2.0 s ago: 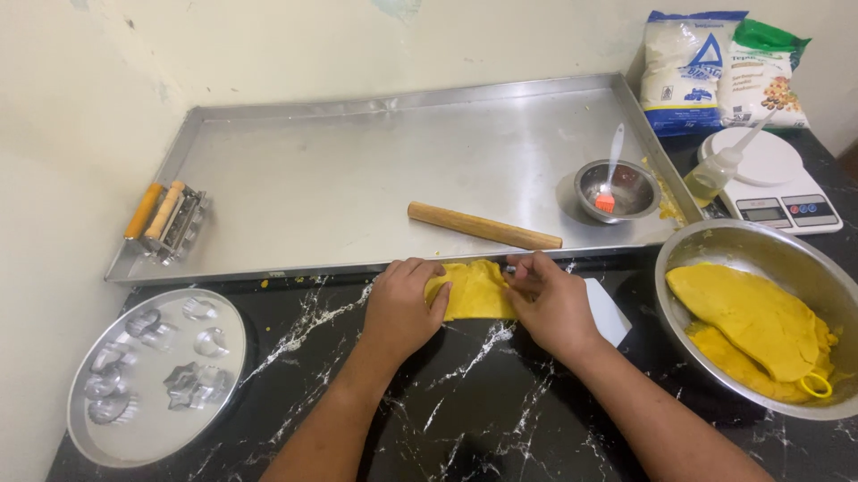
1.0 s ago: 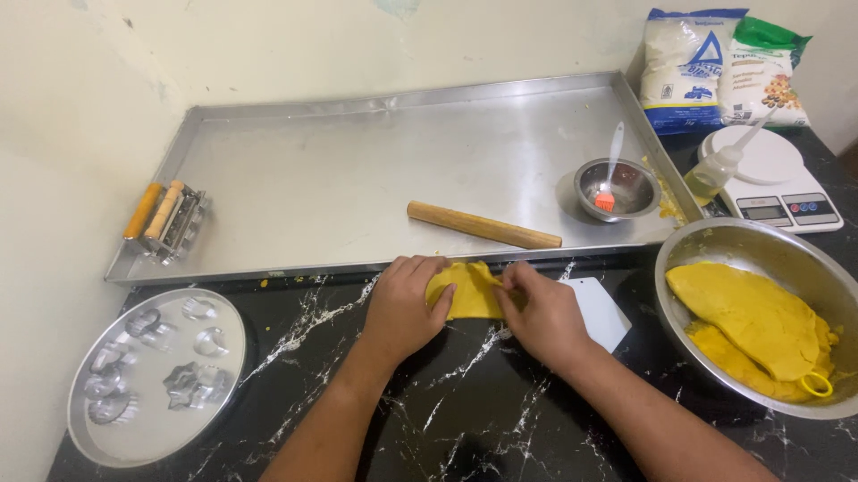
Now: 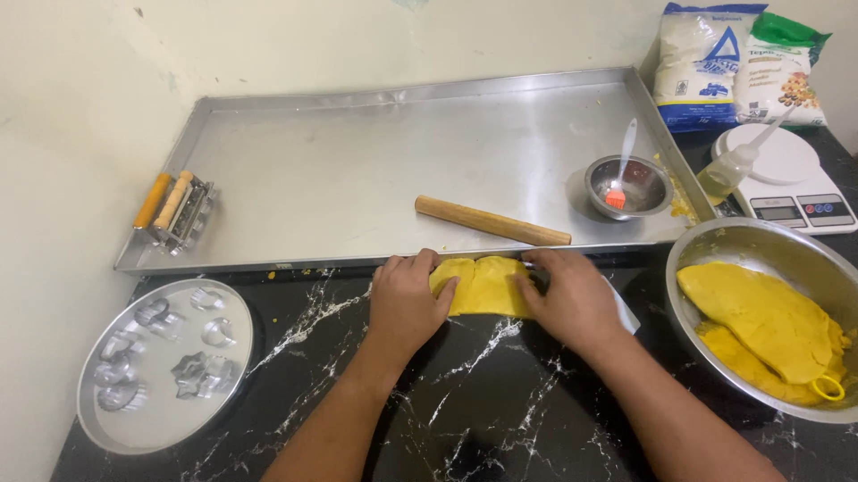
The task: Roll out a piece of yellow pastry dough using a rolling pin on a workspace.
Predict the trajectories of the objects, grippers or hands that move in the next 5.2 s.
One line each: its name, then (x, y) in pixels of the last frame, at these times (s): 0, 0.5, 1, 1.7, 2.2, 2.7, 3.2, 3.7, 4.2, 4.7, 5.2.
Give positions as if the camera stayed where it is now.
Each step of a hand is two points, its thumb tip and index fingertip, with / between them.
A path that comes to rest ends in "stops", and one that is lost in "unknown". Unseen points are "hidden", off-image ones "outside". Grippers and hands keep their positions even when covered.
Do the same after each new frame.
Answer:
small piece of yellow dough: (483, 287) (492, 290) (489, 281) (474, 282) (473, 281) (473, 284) (451, 289) (447, 296) (453, 296) (456, 289) (459, 289)
white plastic dough scraper: (622, 311) (581, 323) (564, 322) (559, 316) (564, 306) (575, 305) (575, 305) (575, 305) (575, 305) (555, 302) (503, 307)
left hand: (454, 282)/(436, 267) (468, 299)/(450, 273) (530, 342)/(519, 284) (527, 320)/(547, 298) (513, 334)/(531, 305) (459, 315)/(469, 302) (433, 314)/(440, 296) (436, 311)/(433, 284) (444, 284)/(440, 275) (454, 289)/(447, 270) (454, 291)/(445, 270)
right hand: (521, 280)/(533, 259) (567, 324)/(588, 285) (557, 296)/(564, 281) (555, 282)/(565, 280) (569, 284)/(582, 272) (497, 309)/(492, 271) (458, 323)/(457, 286) (465, 299)/(479, 271) (460, 309)/(477, 273) (541, 308)/(578, 265) (502, 270)/(515, 269)

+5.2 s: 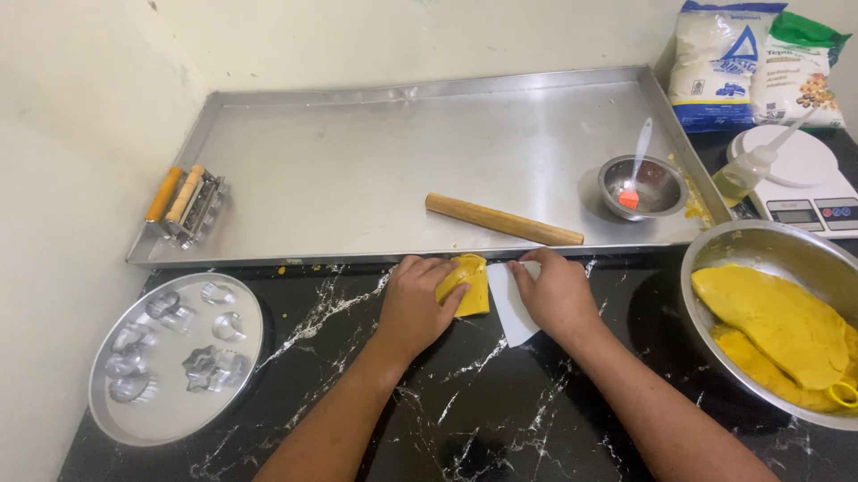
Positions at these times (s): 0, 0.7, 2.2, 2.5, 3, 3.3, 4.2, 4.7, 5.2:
small piece of yellow dough: (468, 284) (460, 285) (444, 300) (477, 314) (478, 320) stops
wooden rolling pin: (504, 221) (504, 221) (504, 221) (504, 221) (499, 221) (500, 218) (469, 293) (468, 296) (477, 330)
white plastic dough scraper: (513, 303) (494, 300) (574, 308) (611, 301) stops
left hand: (463, 286)/(455, 265) (460, 288)/(452, 269) (448, 303)/(438, 284) (470, 292)/(460, 293) (462, 296)/(435, 265) (449, 276)/(441, 274) (467, 232)/(429, 188) (459, 233)/(423, 186) (473, 299)/(438, 242)
right hand: (512, 266)/(525, 264) (505, 260)/(508, 256) (568, 274)/(575, 265) (491, 309)/(490, 274) (523, 234)/(528, 218) (514, 236)/(523, 219) (480, 260)/(487, 211) (477, 250)/(487, 202) (495, 315)/(486, 263)

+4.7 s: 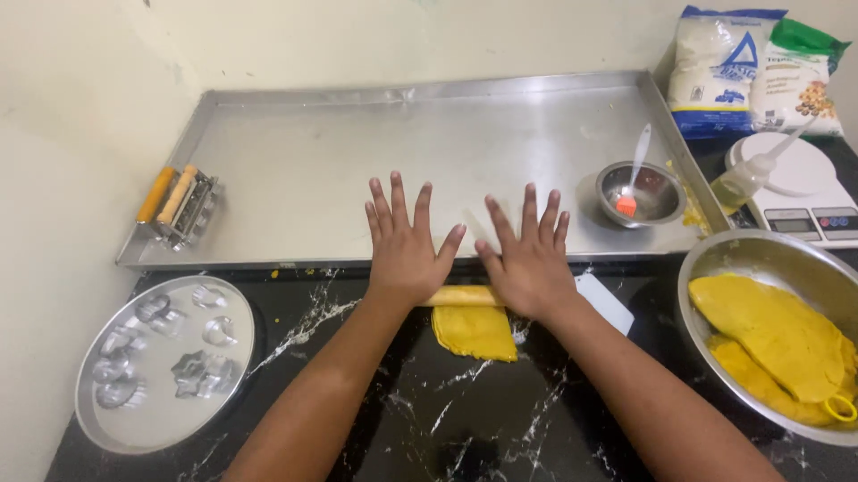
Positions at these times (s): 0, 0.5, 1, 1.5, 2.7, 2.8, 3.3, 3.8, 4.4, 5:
wooden rolling pin: (468, 296) (477, 330) (468, 286) (472, 288) (485, 360) (484, 367) (477, 296) (486, 332) (476, 279) (480, 360)
left hand: (460, 233)/(424, 185) (473, 299)/(439, 242) (465, 216)/(424, 167) (454, 205)/(414, 165) (486, 354)/(449, 284) (481, 367)/(443, 307) (477, 238)/(437, 181) (484, 328)/(461, 263) (468, 210)/(431, 172) (494, 388)/(435, 312)
right hand: (478, 250)/(488, 202) (495, 316)/(487, 263) (479, 230)/(489, 181) (496, 207)/(508, 163) (514, 349)/(511, 300) (514, 358)/(515, 307) (500, 234)/(504, 190) (507, 312)/(502, 264) (494, 214)/(504, 170) (508, 373)/(512, 317)

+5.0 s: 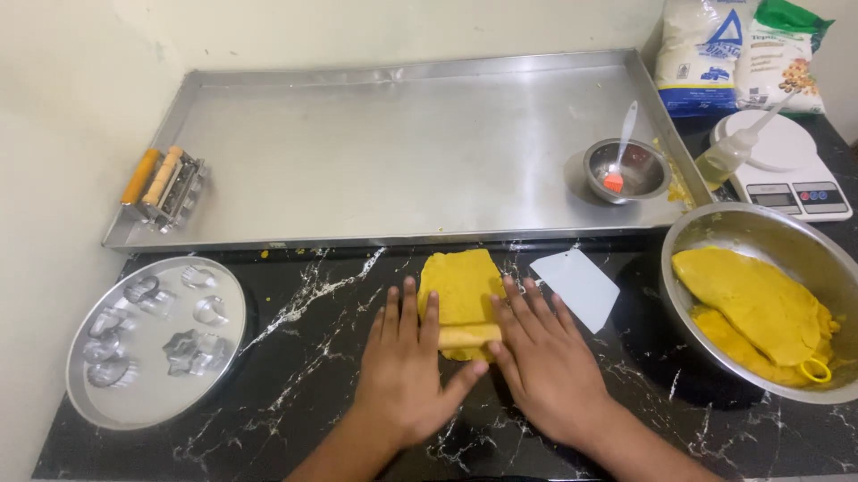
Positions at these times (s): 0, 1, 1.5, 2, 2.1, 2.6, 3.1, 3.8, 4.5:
small piece of yellow dough: (464, 303) (464, 303) (464, 303) (464, 303) (464, 303) (470, 307) (478, 308) (474, 296) (465, 271)
wooden rolling pin: (469, 336) (465, 267) (468, 213) (473, 214) stops
left hand: (483, 362)/(425, 291) (436, 224)/(417, 201) (415, 236)/(401, 214) (440, 266)/(437, 257) (439, 265)/(438, 255) (449, 280)/(449, 271) (482, 398)/(463, 339) (459, 353)/(455, 321) (447, 262)/(445, 246)
right hand: (496, 348)/(499, 295) (478, 285)/(479, 256) (494, 227)/(496, 203) (496, 225)/(491, 195) (492, 254)/(483, 231) (501, 374)/(497, 346) (509, 371)/(507, 352) (497, 324)/(491, 301) (482, 269)/(498, 271)

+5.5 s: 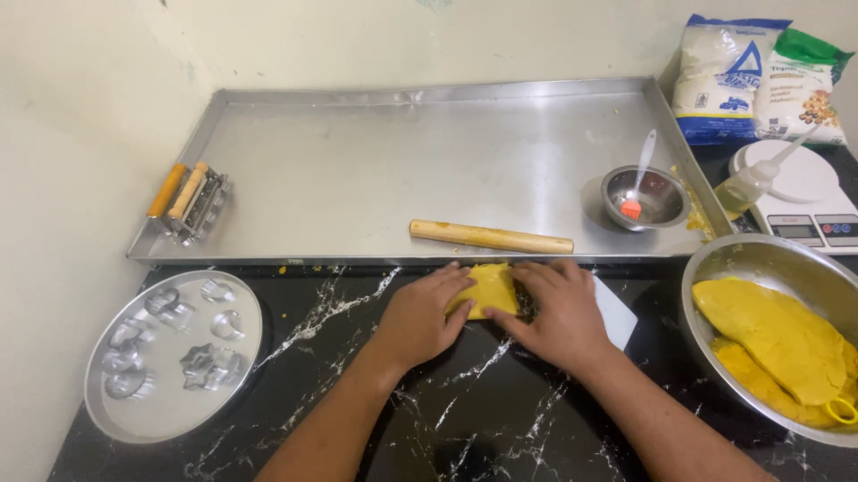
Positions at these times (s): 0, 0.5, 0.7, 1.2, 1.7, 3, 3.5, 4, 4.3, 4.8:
small piece of yellow dough: (485, 291) (480, 290) (480, 289) (479, 292) (486, 304) (486, 323) stops
wooden rolling pin: (491, 238) (491, 238) (491, 238) (491, 238) (491, 238) (480, 228) (484, 340) (482, 342) (487, 312) (483, 352)
left hand: (468, 305)/(470, 284) (467, 288)/(449, 273) (469, 287)/(450, 276) (467, 289)/(450, 276) (488, 321)/(483, 276) (448, 268)/(433, 241) (472, 323)/(449, 270) (492, 346)/(451, 275) (488, 284)/(451, 224) (481, 362)/(444, 297)
right hand: (490, 319)/(504, 277) (489, 289)/(511, 272) (486, 291)/(507, 274) (487, 287)/(501, 275) (498, 310)/(500, 295) (492, 241)/(504, 232) (498, 349)/(501, 316) (497, 340)/(491, 289) (493, 270)/(497, 226) (499, 368)/(500, 312)

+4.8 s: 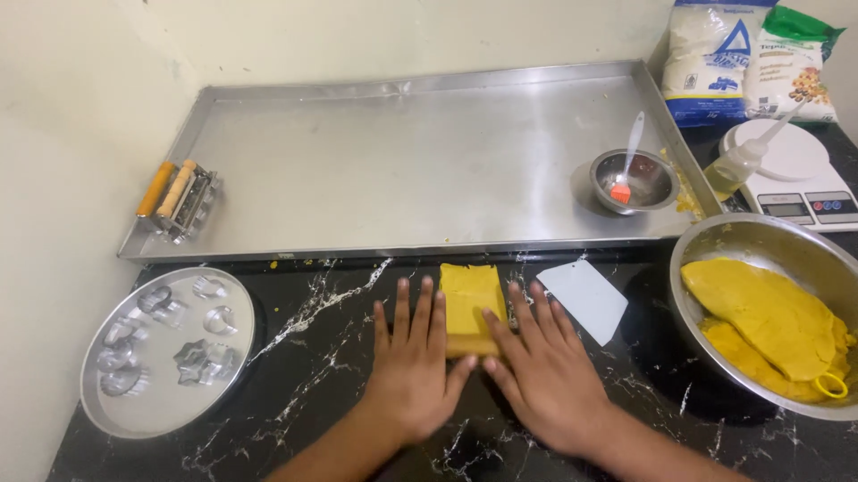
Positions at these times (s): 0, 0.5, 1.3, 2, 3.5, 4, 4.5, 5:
wooden rolling pin: (473, 345) (475, 279) (472, 276) (473, 268) (476, 282) (477, 342) (472, 264) (484, 317)
left hand: (471, 356)/(433, 292) (463, 216)/(427, 168) (468, 215)/(431, 170) (453, 184)/(411, 152) (472, 229)/(422, 174) (473, 347)/(430, 290) (459, 192)/(423, 147) (477, 298)/(444, 242)
right hand: (489, 361)/(489, 305) (485, 214)/(492, 176) (480, 208)/(485, 170) (486, 186)/(501, 150) (482, 226)/(491, 183) (494, 350)/(505, 292) (483, 186)/(492, 145) (493, 298)/(497, 250)

